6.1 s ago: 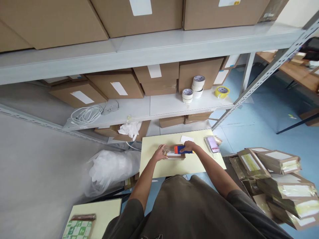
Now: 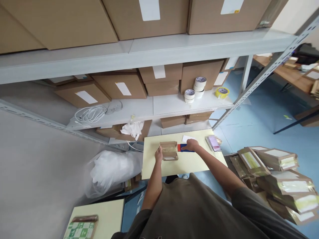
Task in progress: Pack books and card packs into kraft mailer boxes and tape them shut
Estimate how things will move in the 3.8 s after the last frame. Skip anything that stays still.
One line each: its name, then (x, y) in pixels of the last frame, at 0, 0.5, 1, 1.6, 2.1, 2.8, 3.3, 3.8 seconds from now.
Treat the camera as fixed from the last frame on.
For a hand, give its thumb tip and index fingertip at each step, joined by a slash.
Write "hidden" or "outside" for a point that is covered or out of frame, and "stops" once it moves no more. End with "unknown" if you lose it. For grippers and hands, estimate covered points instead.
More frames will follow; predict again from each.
small kraft mailer box: (169, 151) (170, 151) (171, 151) (173, 143) (172, 141) (171, 137) stops
orange and blue tape dispenser: (185, 147) (184, 153) (205, 155) stops
left hand: (161, 146)/(163, 147) (162, 147)/(164, 147) (163, 147)/(164, 150) (171, 150)/(166, 147) (166, 149)/(165, 146) (184, 138)/(179, 135) (184, 138)/(185, 139) (184, 137)/(185, 136)
right hand: (182, 150)/(188, 146) (180, 153)/(183, 153) (193, 150)/(193, 153) (181, 144)/(179, 144) (187, 142)/(187, 138) (188, 144)/(188, 139) (191, 140)/(194, 134) (194, 133)/(192, 135)

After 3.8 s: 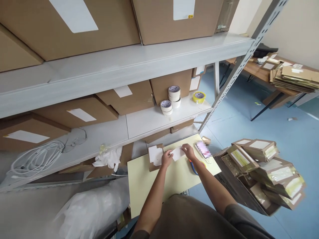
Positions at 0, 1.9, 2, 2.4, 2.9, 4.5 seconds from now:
white shipping label: (177, 153) (179, 161) (174, 159) (162, 158) (161, 161) (71, 208)
left hand: (172, 154)/(173, 151) (178, 161)/(176, 159) (173, 160)/(171, 159) (164, 160)/(163, 156) (170, 161)/(161, 156) (68, 213)/(82, 205)
right hand: (181, 147)/(181, 149) (178, 151)/(179, 151) (175, 152)/(175, 149) (175, 163)/(174, 163) (178, 166)/(177, 168) (108, 161)/(112, 158)

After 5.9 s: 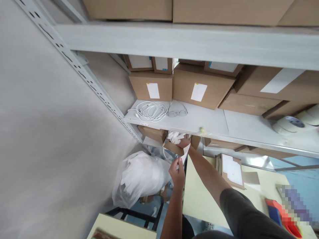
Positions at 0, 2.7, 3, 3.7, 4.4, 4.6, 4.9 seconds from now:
white shipping label: (185, 154) (180, 163) (179, 162) (222, 159) (233, 167) stops
pile of white backing paper scraps: (177, 137) (183, 140) stops
left hand: (180, 159)/(183, 160) (176, 166)/(177, 164) (174, 165)/(176, 163) (226, 173)/(227, 173) (228, 172)/(224, 169) (226, 171)/(223, 168) (226, 172)/(221, 168)
right hand: (178, 142)/(181, 137) (175, 148)/(175, 138) (176, 147)/(174, 137) (227, 166)/(222, 171) (235, 175)/(232, 172) (236, 177)/(235, 172) (234, 178)/(234, 175)

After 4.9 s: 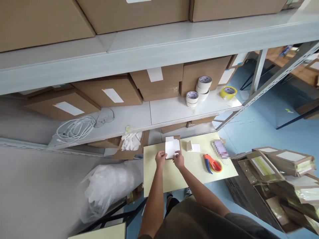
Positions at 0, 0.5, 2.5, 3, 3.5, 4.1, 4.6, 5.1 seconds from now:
small kraft mailer box: (173, 145) (173, 145) (247, 150) outside outside outside hidden hidden
white shipping label: (172, 149) (172, 149) hidden hidden (316, 230) hidden hidden hidden
left hand: (167, 154)/(164, 152) (167, 155)/(165, 154) (233, 155)/(230, 147) (315, 223)/(308, 218) outside/(299, 206) (265, 162)/(258, 156) (190, 143)/(188, 138) (194, 151)/(189, 146)
right hand: (174, 155)/(174, 153) (175, 157)/(175, 156) (244, 162)/(243, 158) outside outside (308, 180)/(308, 174) (217, 149)/(217, 142) (220, 156)/(218, 149)

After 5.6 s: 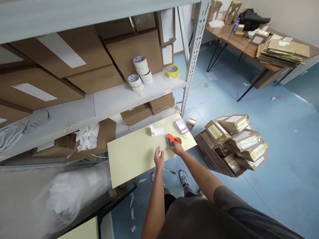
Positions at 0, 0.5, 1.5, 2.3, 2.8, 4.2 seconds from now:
orange and blue tape dispenser: (173, 140) (174, 140) (130, 131) (117, 115) (118, 100) (113, 102)
left hand: (162, 149)/(159, 145) (155, 151)/(154, 147) (113, 135)/(119, 129) (82, 116)/(90, 116) (83, 125)/(62, 117) (89, 188)/(88, 179)
right hand: (170, 147)/(170, 142) (173, 146)/(172, 141) (133, 139)/(136, 136) (122, 121)/(122, 115) (122, 106)/(119, 100) (109, 158)/(104, 151)

